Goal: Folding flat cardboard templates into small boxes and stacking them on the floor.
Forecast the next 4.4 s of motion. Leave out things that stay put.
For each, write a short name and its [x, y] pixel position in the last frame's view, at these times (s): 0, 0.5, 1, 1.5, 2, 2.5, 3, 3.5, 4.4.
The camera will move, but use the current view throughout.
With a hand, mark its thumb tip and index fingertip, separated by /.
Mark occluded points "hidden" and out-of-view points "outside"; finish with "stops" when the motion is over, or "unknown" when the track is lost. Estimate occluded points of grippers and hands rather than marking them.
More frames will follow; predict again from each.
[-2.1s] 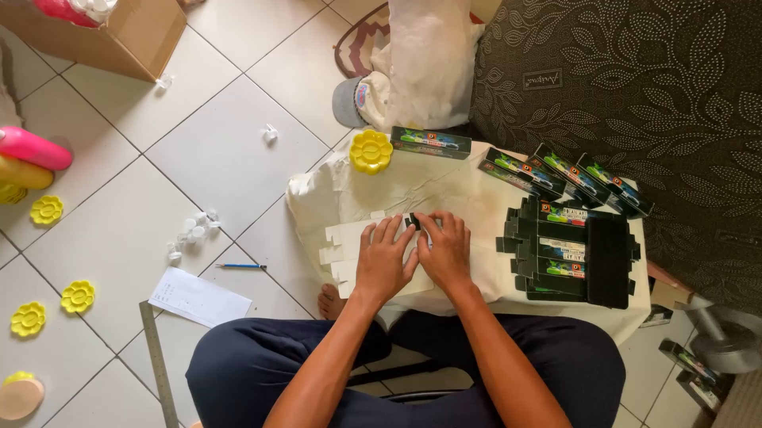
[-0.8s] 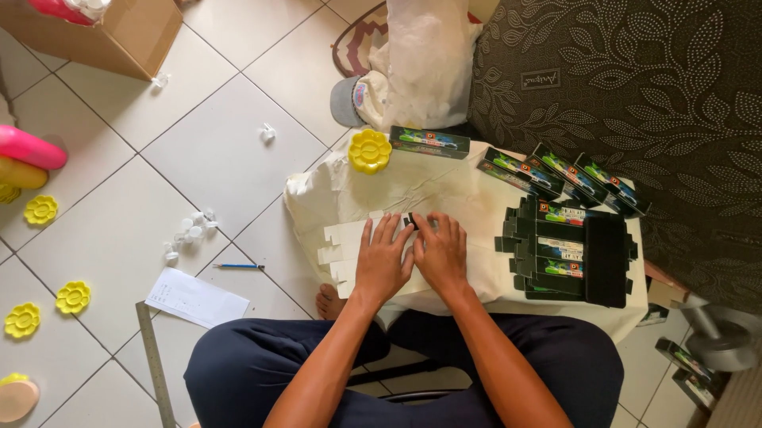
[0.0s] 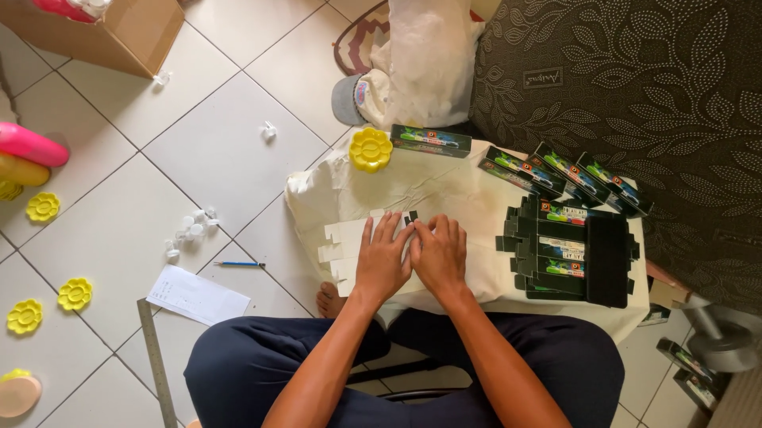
right hand: [417, 237]/[415, 226] [419, 240]/[416, 231] [417, 247]/[417, 236] [414, 235]/[418, 216] [413, 240]/[415, 219] [411, 245]/[416, 224] [415, 244]/[419, 233] [417, 231]/[423, 229] [440, 217]/[441, 211]

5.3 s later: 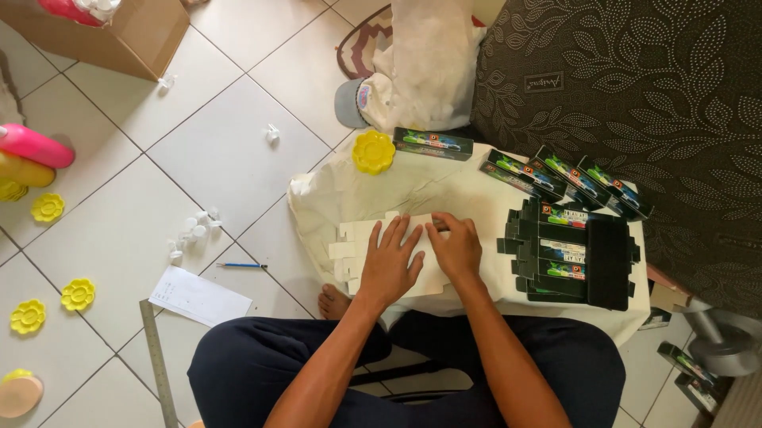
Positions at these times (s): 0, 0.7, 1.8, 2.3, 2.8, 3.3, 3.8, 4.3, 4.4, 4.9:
right hand: [427, 229]/[432, 222] [416, 229]/[416, 217] [415, 239]/[416, 225] [412, 247]/[419, 233] [420, 234]/[420, 216] [416, 240]/[418, 219] [414, 243]/[419, 225] [412, 247]/[419, 229] [412, 246]/[420, 229] [421, 241]/[417, 216]

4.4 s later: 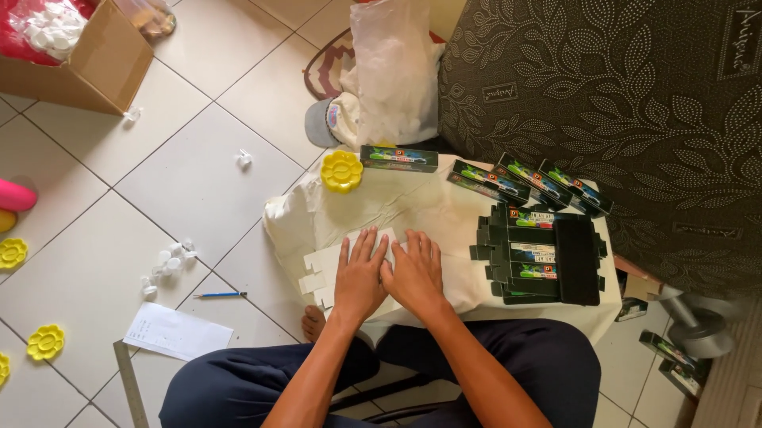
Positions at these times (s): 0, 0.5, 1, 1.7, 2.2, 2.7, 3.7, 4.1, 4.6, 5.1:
white and black cardboard box template: [361, 275] [360, 275] [359, 275] [358, 273] [368, 300] [386, 287] [395, 263] [397, 262] [402, 267] [397, 274]
left hand: [388, 266]/[387, 237] [387, 266]/[388, 237] [387, 267]/[386, 237] [386, 266]/[386, 236] [385, 261]/[380, 236] [368, 251]/[363, 211] [357, 231]/[348, 212] [366, 236]/[358, 216] [365, 230]/[371, 217] [373, 234]/[376, 226]
right hand: [387, 263]/[395, 245] [396, 258]/[391, 233] [390, 259]/[390, 238] [389, 260]/[392, 247] [395, 253]/[393, 240] [432, 218]/[432, 207] [431, 225]/[426, 218] [405, 236]/[412, 227] [405, 237]/[409, 219] [405, 232]/[402, 222]

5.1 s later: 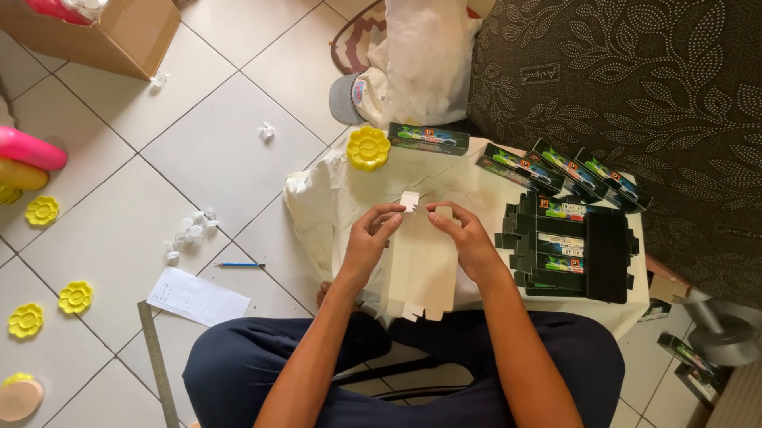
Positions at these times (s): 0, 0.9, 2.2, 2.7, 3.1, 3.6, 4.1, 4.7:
white and black cardboard box template: [420, 259] [414, 263] [422, 273] [424, 278] [426, 276] [426, 260] [442, 239] [421, 237]
left hand: [398, 217]/[401, 209] [404, 217]/[403, 209] [405, 224]/[404, 217] [407, 227]/[406, 222] [407, 227]/[410, 220] [422, 237]/[410, 200] [398, 239]/[402, 217] [398, 243]/[410, 220]
right hand: [432, 218]/[429, 206] [420, 223]/[411, 215] [419, 223]/[416, 217] [416, 226]/[414, 220] [420, 229]/[419, 220] [430, 214]/[434, 208] [478, 202]/[479, 194] [426, 234]/[423, 220]

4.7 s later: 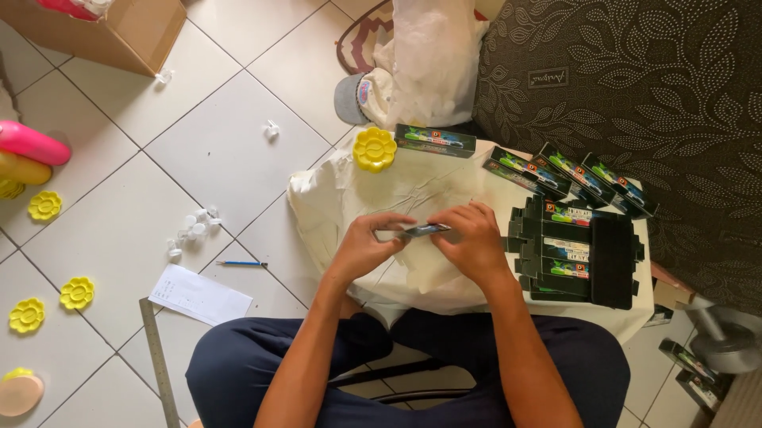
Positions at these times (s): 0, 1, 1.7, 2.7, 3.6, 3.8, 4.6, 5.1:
white and black cardboard box template: [426, 238] [414, 250] [407, 262] [404, 267] [405, 273] stops
left hand: [404, 244]/[416, 221] [416, 226]/[410, 198] [415, 223]/[412, 220] [411, 219]/[404, 236] [409, 220]/[403, 237] [408, 219]/[402, 242] stops
right hand: [431, 235]/[429, 221] [430, 218]/[431, 198] [432, 217]/[424, 206] [422, 221]/[413, 216] [423, 221]/[422, 216] [418, 232]/[419, 219] stops

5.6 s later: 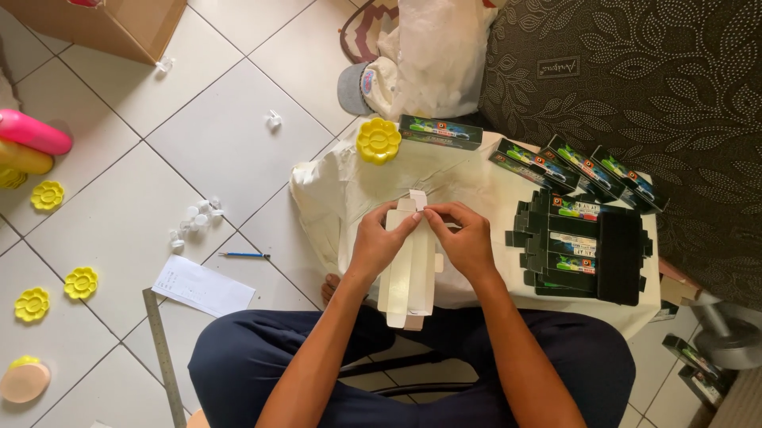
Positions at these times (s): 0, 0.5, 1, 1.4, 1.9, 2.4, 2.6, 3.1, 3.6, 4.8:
right hand: [427, 213]/[426, 210] [427, 218]/[424, 212] [425, 222]/[425, 215] [423, 219]/[424, 211] [425, 222]/[426, 203] [430, 216]/[432, 190] [436, 213]/[432, 198] [422, 228]/[422, 217] [424, 229]/[421, 215] [426, 223]/[425, 218]

